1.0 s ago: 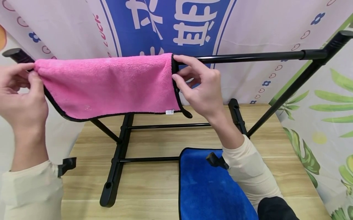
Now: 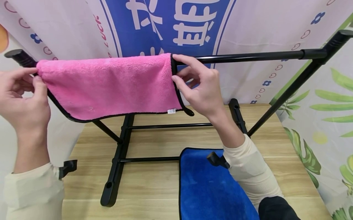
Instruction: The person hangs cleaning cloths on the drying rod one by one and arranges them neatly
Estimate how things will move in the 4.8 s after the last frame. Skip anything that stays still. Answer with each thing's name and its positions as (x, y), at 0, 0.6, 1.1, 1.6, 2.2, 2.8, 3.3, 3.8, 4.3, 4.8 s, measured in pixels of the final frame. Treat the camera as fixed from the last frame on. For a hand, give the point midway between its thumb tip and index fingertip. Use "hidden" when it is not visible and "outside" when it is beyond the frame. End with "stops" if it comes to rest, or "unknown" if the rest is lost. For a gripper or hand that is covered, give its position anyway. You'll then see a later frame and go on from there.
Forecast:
left hand: (31, 69) (26, 74) (48, 95) (75, 109) (97, 123) (105, 128) stops
right hand: (169, 68) (176, 69) (190, 76) (199, 90) (201, 107) (201, 136) (203, 152) (203, 167) (203, 171) (203, 172)

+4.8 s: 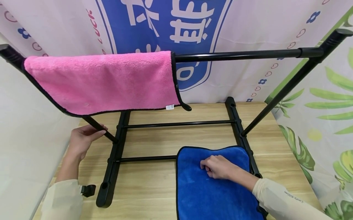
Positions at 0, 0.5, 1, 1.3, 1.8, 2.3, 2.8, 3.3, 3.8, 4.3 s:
blue cleaning cloth: (216, 185) (216, 185) (215, 184) (214, 179) (213, 171) (213, 166) (212, 159) (213, 154) (214, 147) (214, 142)
right hand: (200, 170) (201, 168) (201, 161) (202, 155) (201, 147) (204, 145) (205, 138) (208, 134) (212, 127) (216, 122)

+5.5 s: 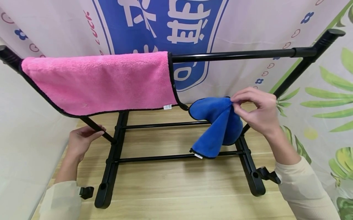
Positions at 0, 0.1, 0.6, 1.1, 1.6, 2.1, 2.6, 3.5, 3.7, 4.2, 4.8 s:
blue cleaning cloth: (218, 123) (219, 122) (223, 114) (227, 106) (229, 97) (231, 96) (233, 94) (234, 91) (234, 91) (232, 93) (223, 106)
left hand: (99, 129) (99, 129) (99, 130) (99, 129) (97, 130) (105, 139) (133, 134) (196, 126) (197, 108) (203, 87) (218, 76)
right hand: (228, 102) (229, 100) (236, 88) (242, 76) (246, 65) (248, 63) (250, 60) (251, 53) (252, 52) (251, 56) (236, 69)

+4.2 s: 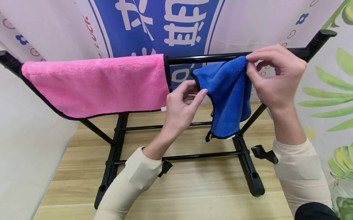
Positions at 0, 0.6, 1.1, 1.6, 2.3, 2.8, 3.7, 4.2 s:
blue cleaning cloth: (227, 94) (219, 106) (220, 110) (229, 100) (235, 96) (232, 100) (225, 92) hidden
left hand: (200, 88) (213, 77) (222, 81) (209, 96) (185, 94) (177, 82) (174, 59) unknown
right hand: (245, 57) (230, 70) (226, 81) (247, 72) (267, 71) (272, 75) (283, 61) unknown

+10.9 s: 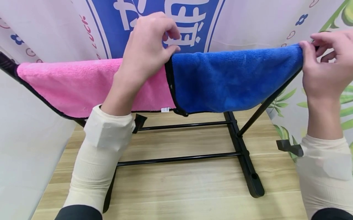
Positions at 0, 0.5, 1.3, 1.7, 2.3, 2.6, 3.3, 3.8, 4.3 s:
blue cleaning cloth: (227, 79) (228, 80) (229, 80) (229, 79) (229, 80) (228, 80) (233, 82) (236, 77) (235, 77)
left hand: (175, 42) (170, 50) (174, 76) (166, 77) (168, 76) (167, 76) (165, 74) (166, 60) (166, 60)
right hand: (301, 35) (308, 50) (295, 63) (296, 63) (295, 62) (293, 63) (303, 66) (314, 50) (314, 45)

